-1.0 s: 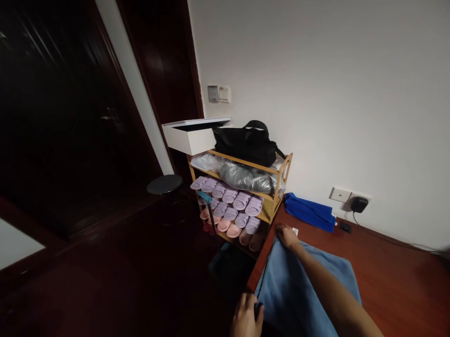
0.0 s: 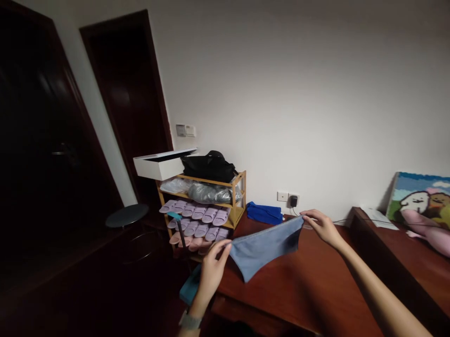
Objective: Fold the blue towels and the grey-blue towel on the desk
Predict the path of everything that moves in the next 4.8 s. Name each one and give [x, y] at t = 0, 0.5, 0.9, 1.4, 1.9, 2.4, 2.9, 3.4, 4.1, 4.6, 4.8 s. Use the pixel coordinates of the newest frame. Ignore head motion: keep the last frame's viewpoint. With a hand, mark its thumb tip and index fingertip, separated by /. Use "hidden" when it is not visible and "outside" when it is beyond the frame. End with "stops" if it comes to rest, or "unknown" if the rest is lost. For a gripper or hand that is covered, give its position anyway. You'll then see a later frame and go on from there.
grey-blue towel: [264, 248] [310, 287] [321, 282] [325, 296] [298, 273] [294, 275] [297, 280] [295, 281] [293, 279] [289, 277] [289, 277]
left hand: [230, 245]/[230, 243] [258, 229]/[255, 226] [267, 234]/[262, 230] [269, 230]/[264, 226] [273, 227]/[273, 226] [280, 260]/[280, 250] [282, 278]/[281, 264] [283, 281]/[282, 265] [283, 250]/[283, 241] [277, 245]/[273, 236] [277, 244]/[271, 235]
right hand: [306, 217]/[301, 216] [358, 237]/[350, 230] [384, 258]/[375, 250] [389, 259]/[383, 253] [320, 234]/[317, 232] [305, 283]/[307, 270] [314, 270]/[316, 261] [313, 258]/[316, 250] [313, 258]/[318, 251] [310, 255]/[315, 247] [310, 255]/[315, 247]

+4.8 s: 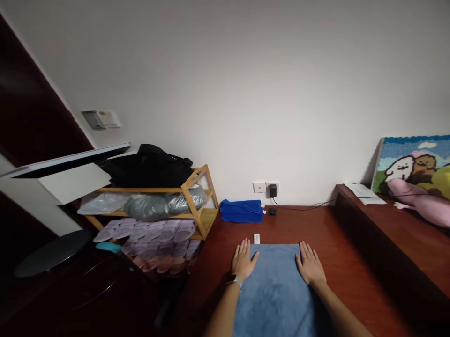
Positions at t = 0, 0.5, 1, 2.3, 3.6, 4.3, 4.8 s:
left hand: [257, 251]/[250, 239] [256, 249]/[249, 239] [260, 251]/[258, 239] [255, 252]/[251, 240] [255, 251]/[251, 240] [283, 262]/[281, 248] [254, 262]/[253, 249]

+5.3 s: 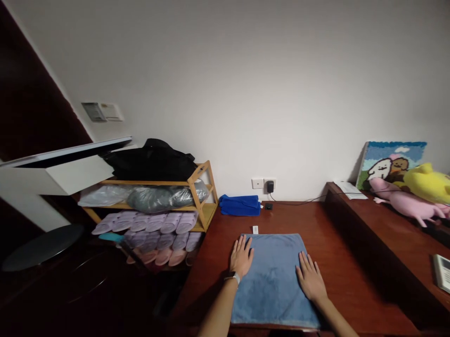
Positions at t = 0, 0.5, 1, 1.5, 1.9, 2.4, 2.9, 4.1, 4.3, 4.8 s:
left hand: [252, 250]/[251, 239] [284, 281]/[281, 265] [256, 283]/[253, 266] [292, 291]/[290, 270] [275, 293]/[271, 274] [256, 293]/[251, 274] [305, 291]/[300, 272] [256, 280]/[251, 265] [292, 282]/[288, 264] [249, 278]/[244, 263]
right hand: [297, 269]/[300, 256] [297, 269]/[300, 255] [301, 288]/[304, 271] [301, 298]/[304, 278] [300, 297]/[305, 277] [305, 304]/[307, 285] [305, 308]/[304, 288] [302, 279]/[304, 264] stops

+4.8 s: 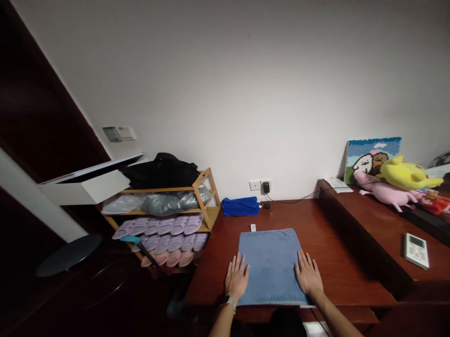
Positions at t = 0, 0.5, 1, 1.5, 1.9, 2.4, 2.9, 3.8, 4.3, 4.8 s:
left hand: [249, 266]/[245, 254] [247, 268]/[243, 256] [246, 269]/[243, 256] [258, 239]/[256, 230] [253, 239]/[250, 230] [253, 239]/[250, 230] [253, 239]/[250, 230] [260, 242]/[258, 233] [248, 242]/[247, 233] [259, 240]/[256, 229]
right hand: [296, 264]/[299, 252] [294, 254]/[294, 243] [287, 238]/[289, 229] stops

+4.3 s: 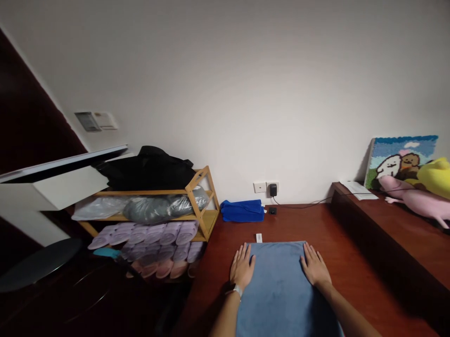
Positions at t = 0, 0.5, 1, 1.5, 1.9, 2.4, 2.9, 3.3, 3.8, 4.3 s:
left hand: [253, 256]/[251, 244] [267, 255]/[263, 241] [268, 275]/[261, 260] [258, 278]/[252, 263] [258, 277]/[251, 262] [311, 295]/[304, 275] [261, 301]/[253, 281] [261, 301]/[254, 280] [271, 297]/[265, 277] [278, 307]/[269, 284]
right hand: [301, 257]/[304, 245] [301, 256]/[304, 244] [302, 256]/[305, 244] [307, 264]/[309, 251] [312, 287]/[314, 270] [313, 288]/[313, 270] [313, 288]/[315, 270] [313, 304]/[315, 284] [317, 310]/[317, 287] [318, 310]/[318, 287]

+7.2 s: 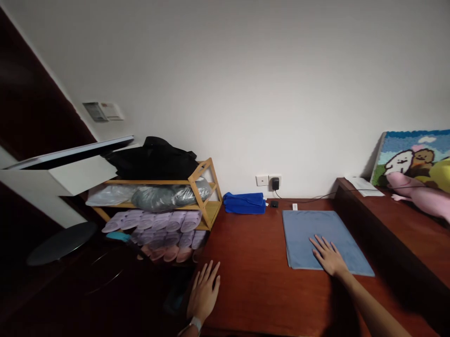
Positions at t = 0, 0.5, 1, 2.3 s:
grey-blue towel: [319, 239] [319, 239] [305, 266] [317, 251]
right hand: [313, 251]/[310, 239] [297, 247]/[299, 237] [331, 288]/[327, 294] [309, 264]/[308, 250]

